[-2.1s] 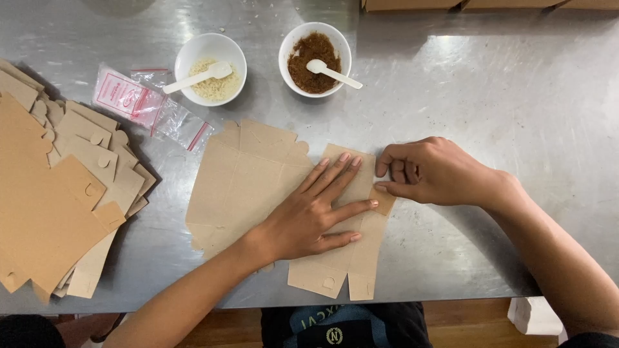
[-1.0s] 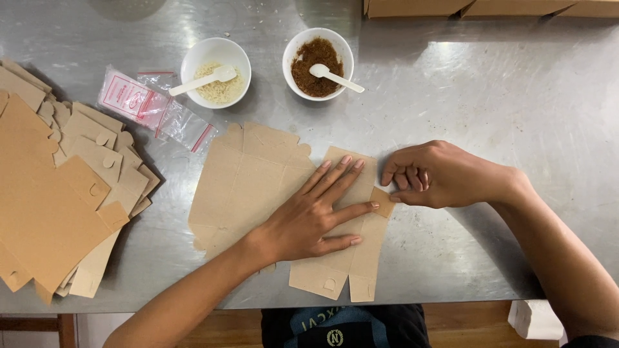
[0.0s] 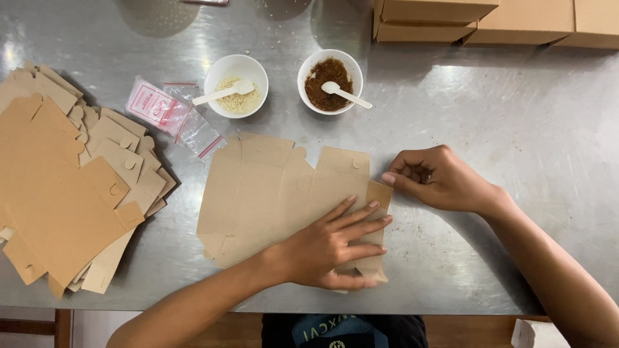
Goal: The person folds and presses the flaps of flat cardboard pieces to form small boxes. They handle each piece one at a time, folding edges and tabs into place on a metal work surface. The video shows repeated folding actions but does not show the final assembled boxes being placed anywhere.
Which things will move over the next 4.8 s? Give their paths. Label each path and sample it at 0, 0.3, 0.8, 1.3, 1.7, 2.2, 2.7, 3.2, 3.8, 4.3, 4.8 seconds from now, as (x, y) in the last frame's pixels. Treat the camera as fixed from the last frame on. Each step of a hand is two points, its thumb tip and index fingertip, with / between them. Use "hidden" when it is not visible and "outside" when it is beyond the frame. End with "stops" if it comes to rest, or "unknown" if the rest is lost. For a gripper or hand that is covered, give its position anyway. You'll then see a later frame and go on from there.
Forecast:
flat cardboard box blank: (294, 210) (289, 204) (281, 198) (281, 199) (282, 198) (281, 199) (281, 198) (281, 196) (280, 198) (281, 198) (275, 187)
left hand: (373, 286)/(382, 252) (367, 247)/(367, 239) (356, 228)/(361, 191) (367, 229)/(362, 181) (373, 228)/(364, 178) (359, 230)/(359, 181) (376, 228)/(363, 167) (365, 228)/(355, 173) (369, 228)/(356, 172) (379, 226)/(360, 177) (362, 229)/(354, 178)
right hand: (385, 182)/(387, 188) (427, 177)/(418, 207) (371, 221)/(384, 214) (376, 217)/(381, 213) (375, 218)/(382, 213) (375, 217)/(383, 213) (370, 217)/(382, 212) (372, 215)/(381, 211) (373, 215)/(377, 208) (368, 215)/(382, 213) (366, 211)/(376, 209)

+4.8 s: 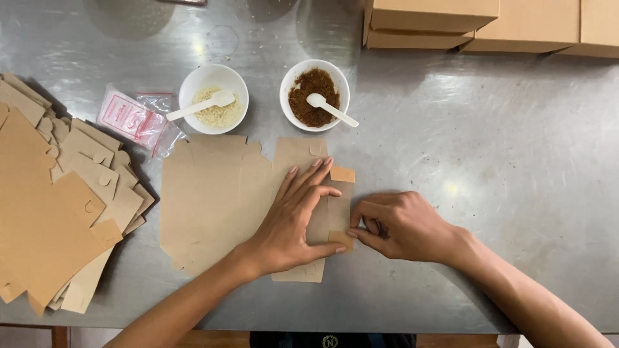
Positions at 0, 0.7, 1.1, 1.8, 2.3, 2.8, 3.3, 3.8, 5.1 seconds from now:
flat cardboard box blank: (257, 207) (258, 206) (259, 209) (257, 208) (257, 209) (257, 209) (261, 223) (277, 226) (269, 216)
left hand: (347, 250)/(340, 197) (342, 250)/(339, 195) (354, 250)/(341, 188) (338, 246)/(340, 210) (335, 246)/(337, 209) (347, 255)/(345, 230) (338, 289)/(339, 284) (354, 309)/(345, 308) (343, 294)/(345, 238)
right hand: (351, 231)/(362, 229) (353, 231)/(359, 227) (350, 232)/(357, 228) (352, 230)/(360, 228) (351, 232)/(359, 228) (367, 212)/(370, 208) (354, 175)/(358, 179) (376, 210)/(372, 188) (353, 187)/(354, 177)

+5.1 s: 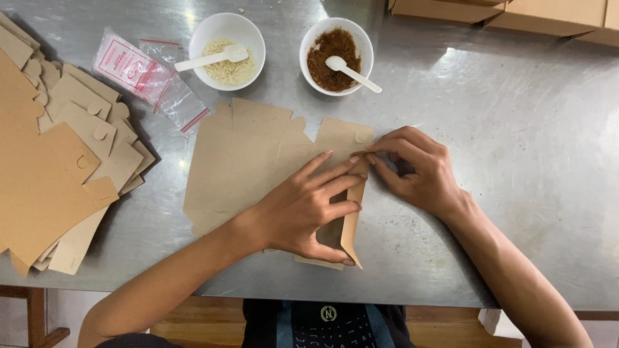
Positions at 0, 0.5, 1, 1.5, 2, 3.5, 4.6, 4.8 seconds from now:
left hand: (350, 263)/(355, 209) (357, 253)/(362, 184) (350, 246)/(352, 183) (350, 244)/(350, 184) (347, 246)/(355, 180) (345, 248)/(355, 180) (347, 241)/(353, 184) (346, 239)/(354, 183)
right hand: (368, 157)/(369, 147) (371, 164)/(366, 161) (370, 152)/(370, 144) (357, 158)/(376, 144) (351, 159)/(374, 145) (350, 160)/(372, 147) (374, 163)/(376, 148) (371, 165)/(375, 148)

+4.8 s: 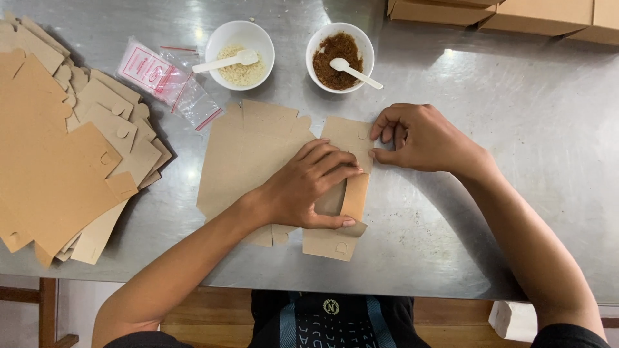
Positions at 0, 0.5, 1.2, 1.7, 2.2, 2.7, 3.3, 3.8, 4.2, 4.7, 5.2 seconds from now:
left hand: (353, 227)/(359, 174) (352, 223)/(360, 177) (352, 220)/(355, 167) (352, 218)/(354, 166) stops
right hand: (375, 157)/(378, 140) (371, 183)/(364, 143) (347, 234)/(330, 139) (334, 223)/(327, 137) (329, 221)/(328, 136) (341, 235)/(328, 138) (332, 232)/(328, 138) (325, 223)/(330, 138) (338, 232)/(328, 139) (336, 226)/(329, 137) (334, 222)/(331, 137)

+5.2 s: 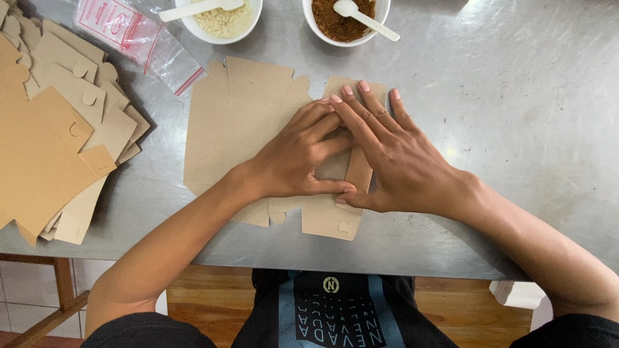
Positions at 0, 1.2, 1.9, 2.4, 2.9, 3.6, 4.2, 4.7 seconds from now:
flat cardboard box blank: (280, 146) (294, 152) (304, 147) (299, 153) (264, 183) (314, 171) (285, 141) (283, 133)
left hand: (356, 190)/(364, 137) (414, 229)/(376, 186) (410, 226)/(397, 182) (365, 239)/(386, 211) (303, 292)/(319, 283) (339, 203)/(331, 125) (368, 174)/(351, 120) (360, 192)/(368, 104)
right hand: (337, 199)/(335, 100) (424, 120)/(404, 117) (427, 103)/(411, 91) (393, 162)/(390, 145) (376, 236)/(352, 242) (398, 147)/(417, 182) (378, 162)/(374, 148) (383, 135)/(392, 104)

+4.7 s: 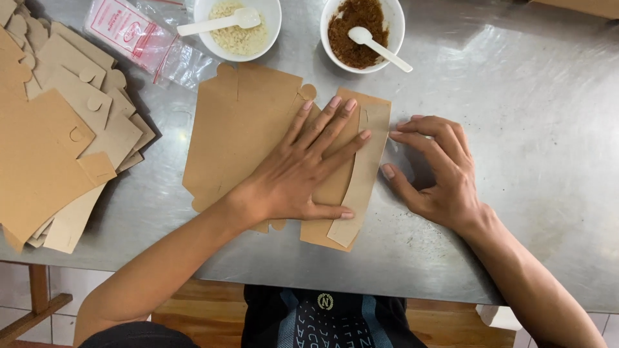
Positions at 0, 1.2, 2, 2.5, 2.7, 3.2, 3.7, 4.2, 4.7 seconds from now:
left hand: (358, 216)/(371, 133) (354, 214)/(375, 145) (354, 200)/(375, 146) stops
right hand: (384, 164)/(395, 136) (375, 170)/(417, 186) (362, 193)/(399, 198) (334, 247)/(372, 237) (339, 232)/(376, 229) (371, 174)/(405, 189) (377, 162)/(410, 181) (353, 208)/(390, 217) (345, 225)/(381, 228)

